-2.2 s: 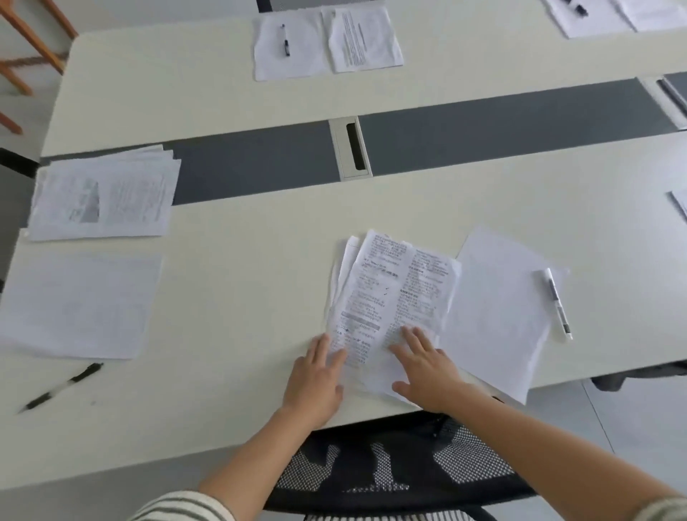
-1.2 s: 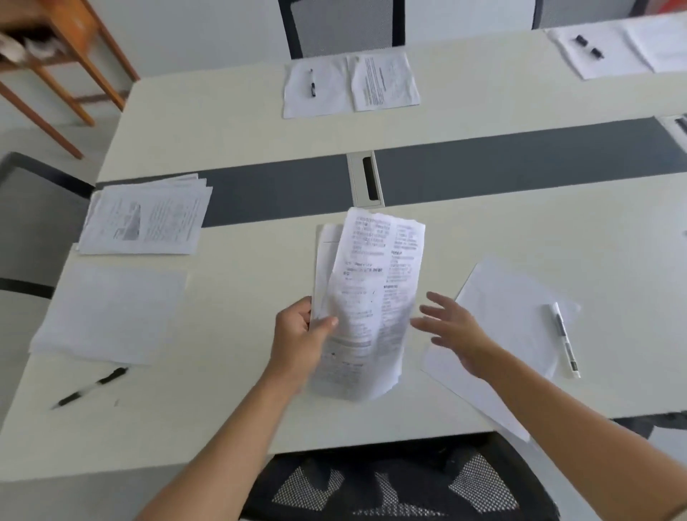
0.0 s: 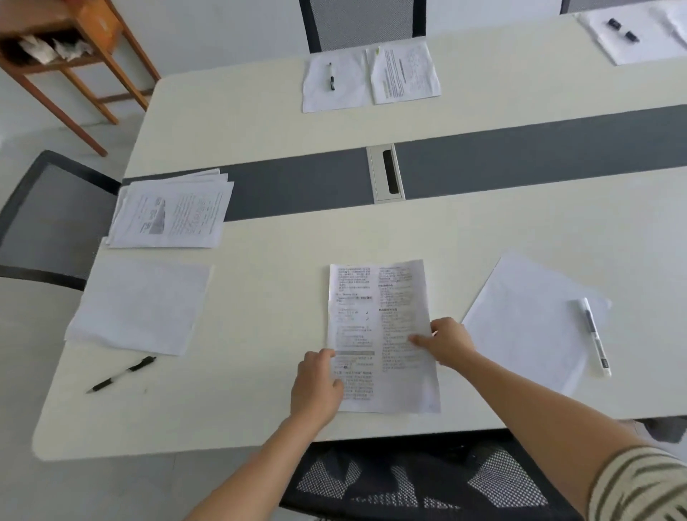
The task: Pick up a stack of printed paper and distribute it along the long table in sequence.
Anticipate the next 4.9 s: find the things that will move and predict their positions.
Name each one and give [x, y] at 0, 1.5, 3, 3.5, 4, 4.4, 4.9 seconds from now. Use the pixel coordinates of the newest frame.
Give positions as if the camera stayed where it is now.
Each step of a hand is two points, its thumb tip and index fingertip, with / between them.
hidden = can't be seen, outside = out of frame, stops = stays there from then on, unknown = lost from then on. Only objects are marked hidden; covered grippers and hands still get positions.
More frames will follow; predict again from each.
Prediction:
stack of two-column printed papers: [382, 337] [367, 322] stops
white pen: [596, 336] [582, 322] [466, 328] stops
left hand: [337, 375]/[332, 349] [363, 392]/[351, 345] [358, 398]/[345, 351] [350, 395]/[351, 383] outside outside outside
right hand: [411, 334]/[420, 339] [579, 338]/[595, 330] [457, 371]/[477, 332] [470, 378]/[467, 370] outside outside outside

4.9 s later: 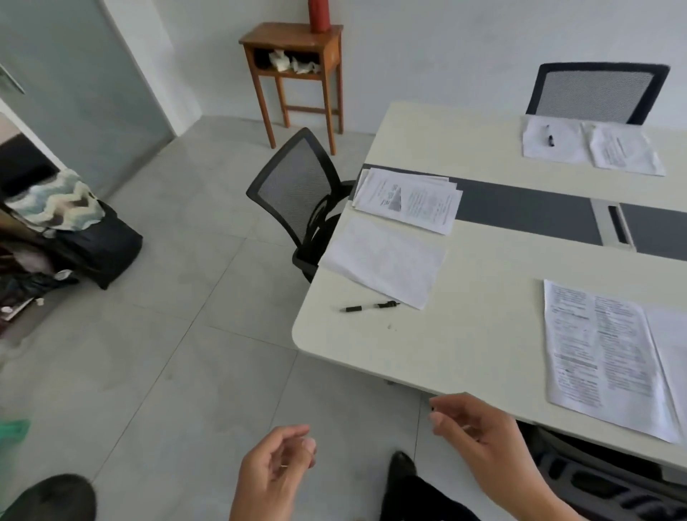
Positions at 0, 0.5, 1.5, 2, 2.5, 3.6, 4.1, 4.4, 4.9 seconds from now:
stack of printed papers with a chart: [408, 200] [408, 200] [408, 200] [408, 200] [408, 200] [399, 187] [442, 122] [425, 134] [431, 144]
left hand: [313, 446]/[313, 438] [219, 305]/[225, 300] [232, 174]/[239, 176] [293, 145]/[299, 140] [360, 136]/[364, 139] [401, 164]/[412, 163] [413, 108]/[422, 104] [409, 120]/[421, 110] [419, 125]/[425, 126]
right hand: [433, 422]/[430, 415] [310, 270]/[307, 265] [291, 205]/[290, 197] [344, 156]/[345, 149] [361, 171]/[363, 164] [381, 202]/[398, 195] [431, 133]/[448, 126] [425, 143]/[438, 133] [432, 153]/[430, 158]

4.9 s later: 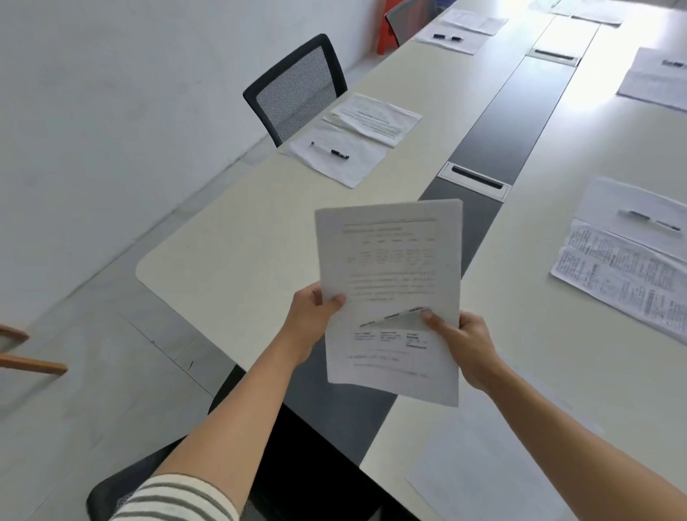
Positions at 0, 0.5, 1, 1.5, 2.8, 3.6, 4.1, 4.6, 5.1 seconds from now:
stack of printed papers with a chart: [391, 301] [377, 340] [370, 335] [366, 303] stops
blank white sheet: [499, 457] [499, 457] [499, 457] [499, 457] [454, 391] [456, 365] stops
black pen: [608, 506] [608, 506] [608, 506] [608, 506] [608, 506] [608, 506] [569, 474] [455, 363] [452, 362]
left hand: [343, 298]/[347, 290] [299, 368]/[293, 352] [325, 381]/[314, 358] [319, 345]/[310, 329] [431, 468]/[424, 424] [425, 432]/[420, 395] [425, 431]/[422, 396] [418, 429]/[417, 396] [354, 373]/[349, 349]
right hand: [423, 314]/[421, 318] [392, 358]/[393, 372] [406, 363]/[401, 320] [399, 329]/[397, 293] [456, 426]/[461, 377] [549, 407]/[553, 390] [560, 444]/[568, 437] [454, 347]/[463, 355] [452, 401]/[473, 361]

